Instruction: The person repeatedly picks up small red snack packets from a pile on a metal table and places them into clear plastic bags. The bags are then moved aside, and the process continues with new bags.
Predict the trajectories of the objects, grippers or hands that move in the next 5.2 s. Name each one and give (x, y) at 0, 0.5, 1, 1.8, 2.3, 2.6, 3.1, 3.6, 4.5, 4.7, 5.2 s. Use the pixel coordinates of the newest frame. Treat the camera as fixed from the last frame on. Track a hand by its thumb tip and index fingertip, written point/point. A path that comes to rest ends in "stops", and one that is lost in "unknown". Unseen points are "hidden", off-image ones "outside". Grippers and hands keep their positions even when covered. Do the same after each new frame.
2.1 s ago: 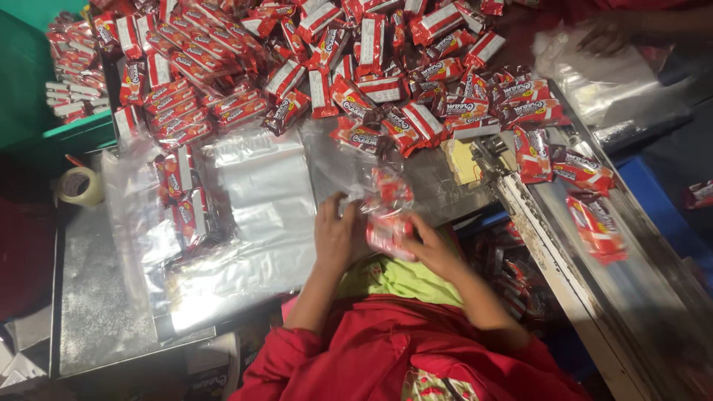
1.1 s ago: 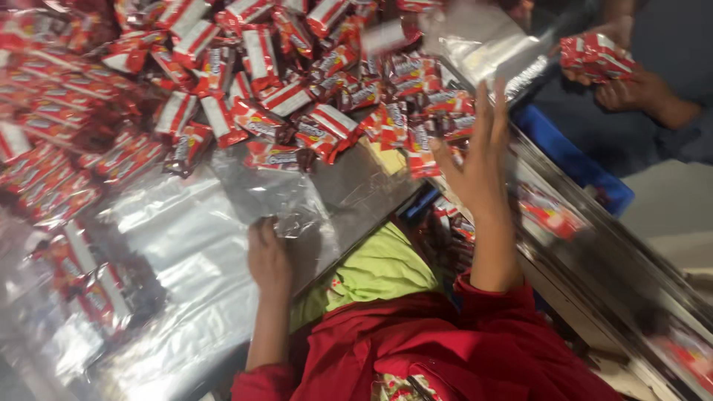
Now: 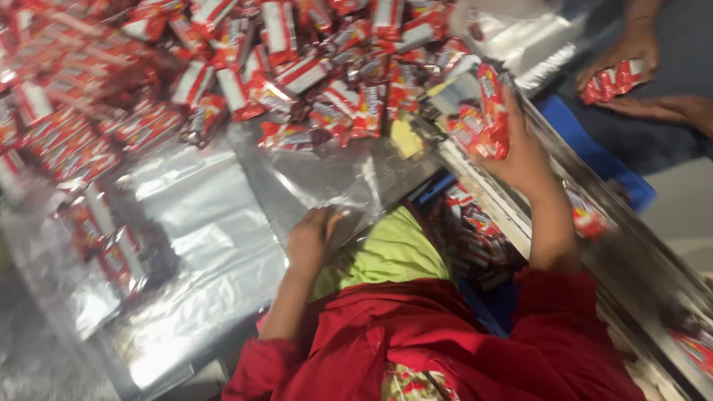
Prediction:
clear plastic bag: (323, 184) (308, 196) (327, 191) (349, 190) (363, 178) (361, 185) (321, 194) (296, 192) (299, 190) (298, 187) (315, 199)
bunch of red snack packets: (482, 117) (349, 186) (330, 188) (357, 188) (373, 176) (367, 165) (314, 167) (290, 171) (292, 168) (292, 169) (282, 175)
bunch of red snack packets: hidden hidden hidden (542, 169) (387, 256) (349, 208) (301, 201) (266, 209) (268, 205) (267, 202) (278, 215)
bunch of red snack packets: hidden hidden hidden hidden hidden hidden hidden hidden (520, 138) (509, 127) (342, 198)
left hand: (339, 219)/(331, 213) (356, 223)/(358, 215) (334, 241)/(317, 229) (351, 235)/(342, 219) (352, 211)/(348, 210) (356, 246)/(352, 241) (386, 267)/(371, 255) (328, 222)/(322, 220) (329, 222)/(326, 214) (320, 212)/(323, 210) (367, 251)/(362, 242)
right hand: (475, 171)/(502, 101) (362, 212)/(368, 173) (329, 210)/(352, 175) (533, 182)/(564, 146) (411, 264)/(394, 246) (363, 236)/(373, 205) (331, 221)/(352, 167) (438, 144)/(487, 112) (516, 170)/(550, 114) (492, 175)/(537, 102) (333, 228)/(350, 187)

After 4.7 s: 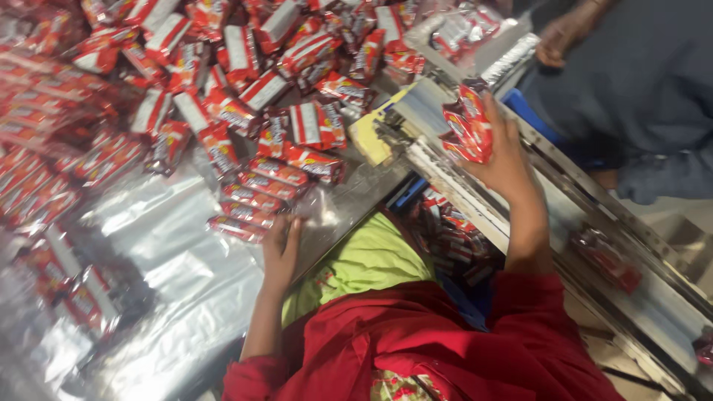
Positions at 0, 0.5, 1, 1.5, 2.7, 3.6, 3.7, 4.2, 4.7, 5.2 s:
clear plastic bag: (273, 203) (291, 213) (274, 199) (272, 207) (249, 147) hidden hidden hidden hidden hidden
clear plastic bag: hidden hidden hidden hidden (168, 291) (201, 251) (210, 244) (217, 245) (287, 218) (245, 227)
bunch of red snack packets: (265, 185) (256, 192) (251, 178) (249, 187) hidden hidden hidden hidden hidden hidden
bunch of red snack packets: (243, 221) (255, 232) (244, 220) (242, 229) hidden hidden hidden hidden hidden hidden
bunch of red snack packets: (470, 125) (320, 209) (309, 203) (307, 214) hidden hidden hidden hidden hidden hidden
bunch of red snack packets: hidden hidden hidden (439, 117) (277, 150) hidden hidden hidden hidden hidden
bunch of red snack packets: hidden hidden hidden hidden hidden hidden (490, 159) (468, 150) (378, 178) (253, 222)
left hand: (297, 225)/(301, 222) (348, 259)/(342, 250) (319, 245)/(291, 224) (319, 249)/(295, 235) (240, 318)/(227, 313) (223, 286)/(215, 287) (228, 262)/(214, 277) (239, 280)/(233, 276) (297, 247)/(297, 227) (239, 277)/(234, 261)
right hand: (460, 172)/(492, 99) (313, 239)/(327, 197) (388, 136)/(401, 107) (427, 132)/(439, 88) (259, 127)/(247, 118) (448, 189)/(441, 178) (470, 167)/(474, 144) (474, 177)/(488, 129) (378, 219)/(395, 153) (274, 256)/(271, 247)

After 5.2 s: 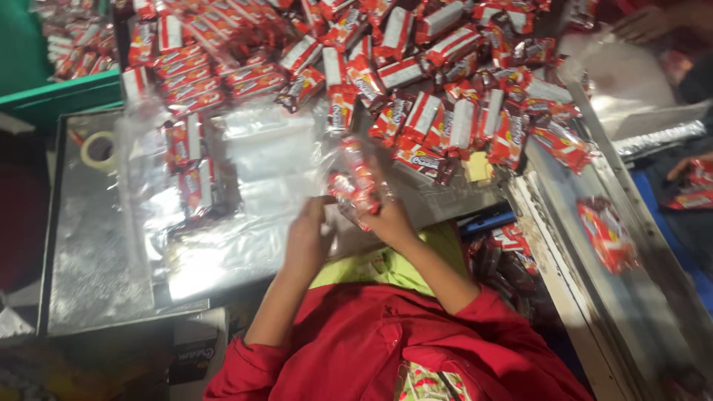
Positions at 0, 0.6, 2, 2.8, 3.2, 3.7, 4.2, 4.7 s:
clear plastic bag: (351, 184) (384, 184) (374, 182) (370, 183) (387, 180) (375, 185) (364, 179) (366, 175)
bunch of red snack packets: (354, 184) (386, 174) (375, 167) (372, 163) (387, 159) (375, 168) (357, 153) (362, 149)
bunch of red snack packets: hidden hidden (354, 201) (338, 184) (354, 179) (340, 185) (334, 178) (334, 177)
bunch of red snack packets: hidden hidden hidden (610, 222) (703, 259) (408, 244) (393, 198) (393, 194)
left hand: (331, 223)/(334, 207) (384, 233)/(372, 215) (386, 233)/(387, 224) (377, 219)/(385, 200) (393, 208)/(400, 200) (384, 209)/(389, 209) (386, 231)/(372, 215) (386, 235)/(371, 216)
right hand: (358, 221)/(358, 212) (495, 248)/(511, 227) (370, 242)/(401, 197) (593, 223)/(643, 202) (647, 262)/outside (422, 267)/(409, 244) (416, 261)/(423, 249) (623, 282)/(663, 256)

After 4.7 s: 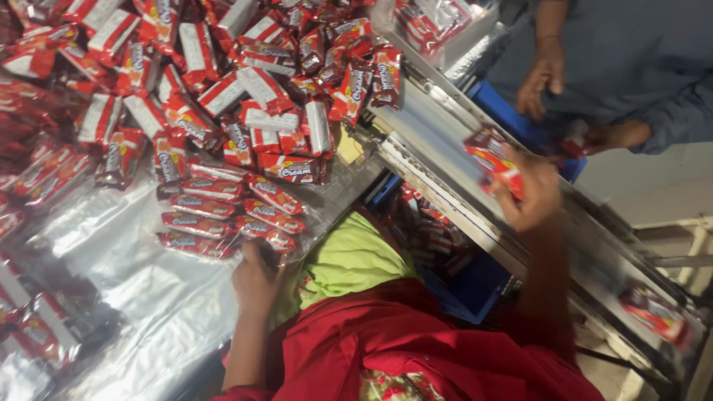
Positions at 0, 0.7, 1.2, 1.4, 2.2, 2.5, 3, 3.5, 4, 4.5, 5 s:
clear plastic bag: (232, 212) (207, 209) (182, 200) outside hidden hidden hidden hidden hidden hidden hidden
clear plastic bag: hidden hidden (149, 289) (175, 261) (201, 235) (219, 225) (217, 220) (242, 215) (232, 227) (248, 216) (252, 213)
bunch of red snack packets: (209, 189) (165, 191) hidden hidden hidden hidden hidden hidden hidden hidden hidden
bunch of red snack packets: (197, 234) (161, 233) hidden hidden hidden hidden hidden hidden hidden hidden hidden
bunch of red snack packets: (271, 214) (240, 191) hidden hidden hidden hidden hidden hidden hidden hidden hidden
bunch of red snack packets: (496, 162) (245, 237) (219, 207) hidden hidden hidden hidden hidden hidden hidden hidden
bunch of red snack packets: hidden hidden hidden hidden (421, 117) (363, 61) hidden hidden hidden hidden hidden
bunch of red snack packets: hidden hidden hidden hidden hidden hidden (419, 120) (309, 192) (245, 223) (241, 206) (247, 206)
left hand: (286, 255)/(261, 247) (277, 269)/(269, 272) (267, 286)/(253, 274) (253, 292)/(249, 279) (256, 296)/(257, 278) (249, 263)/(243, 257) (249, 250)/(236, 259) (273, 247)/(270, 236) (230, 286)/(212, 263) (277, 252)/(258, 248) (281, 262)/(261, 250)
right hand: (485, 186)/(499, 150) (283, 255)/(274, 219) (208, 163)/(202, 156) outside (434, 161)/(437, 134) (378, 96)/(384, 59) (428, 141)/(435, 92) (319, 223)/(320, 155) (257, 247)/(253, 229) (312, 283)/(299, 251) (330, 87)/(326, 47)

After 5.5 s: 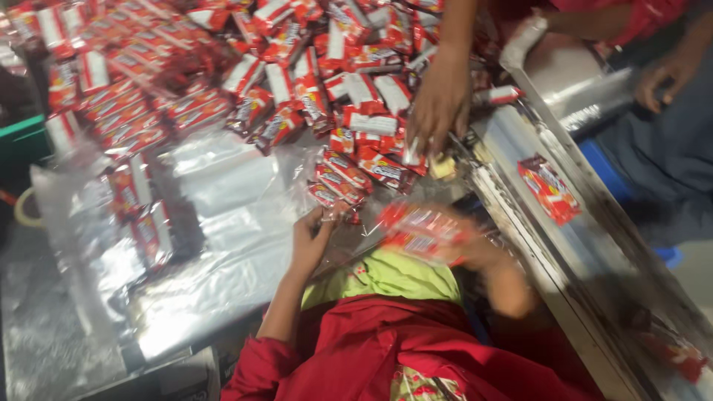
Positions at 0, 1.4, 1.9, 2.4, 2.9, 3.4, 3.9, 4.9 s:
clear plastic bag: (340, 195) (317, 185) (317, 187) (321, 186) (323, 174) (319, 177) (309, 171) (146, 26)
bunch of red snack packets: (340, 184) (322, 164) (315, 165) (306, 157) (314, 145) (308, 149) (283, 136) hidden
bunch of red snack packets: (426, 234) (287, 187) (283, 188) (287, 188) (285, 175) (282, 179) hidden hidden
bunch of red snack packets: hidden (576, 186) (523, 195) (347, 193) (347, 191) (347, 193) (344, 173) hidden
bunch of red snack packets: hidden hidden hidden hidden hidden (540, 165) (333, 205) hidden
left hand: (332, 217)/(335, 217) (338, 217)/(329, 216) (325, 209)/(327, 208) (360, 245)/(349, 235) (349, 233)/(331, 220) (350, 236)/(331, 221) (340, 238)/(334, 237) (325, 255)/(309, 235)
right hand: (433, 251)/(422, 210) (548, 208)/(570, 177) (515, 243)/(538, 182) (344, 220)/(360, 184) (488, 143)/(505, 111) (530, 185)/(551, 146) (346, 230)/(352, 201) (192, 48)/(176, 42)

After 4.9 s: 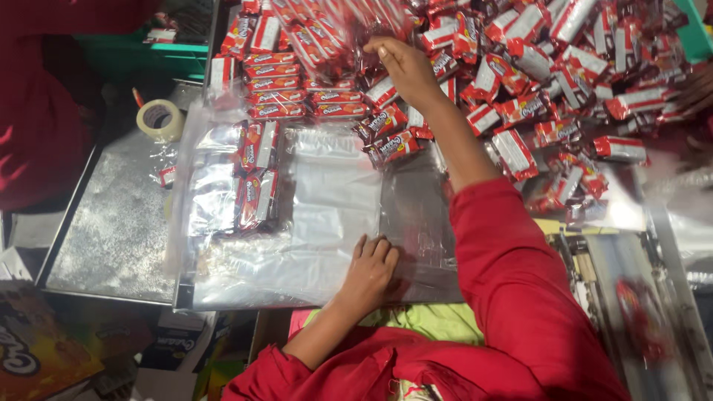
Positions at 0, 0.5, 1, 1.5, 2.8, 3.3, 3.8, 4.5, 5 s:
clear plastic bag: (351, 212) (355, 202) (415, 206) (437, 215) (452, 241) (450, 248) (462, 248) (438, 220) (442, 216)
bunch of red snack packets: hidden hidden (660, 347) (658, 324) (456, 243) (458, 246) (485, 239) (447, 202) (451, 198)
bunch of red snack packets: hidden hidden hidden hidden hidden (532, 271) (436, 258) (407, 214) (411, 210)
bunch of red snack packets: hidden hidden hidden hidden hidden hidden hidden (644, 334) outside
left hand: (397, 280)/(392, 255) (367, 257)/(375, 243) (399, 245)/(387, 244) (429, 265)/(439, 257) (436, 282)/(426, 268) (434, 272)/(428, 267) (440, 299)/(444, 295) (438, 264)/(435, 260) (435, 254)/(432, 254)
right hand: (387, 56)/(375, 45) (545, 312)/(540, 301) (634, 345)/(692, 333) (612, 344)/(693, 323) (563, 254)/(581, 244) (540, 306)/(542, 271) (438, 290)/(446, 280) (628, 347)/(679, 327) (669, 400)/outside

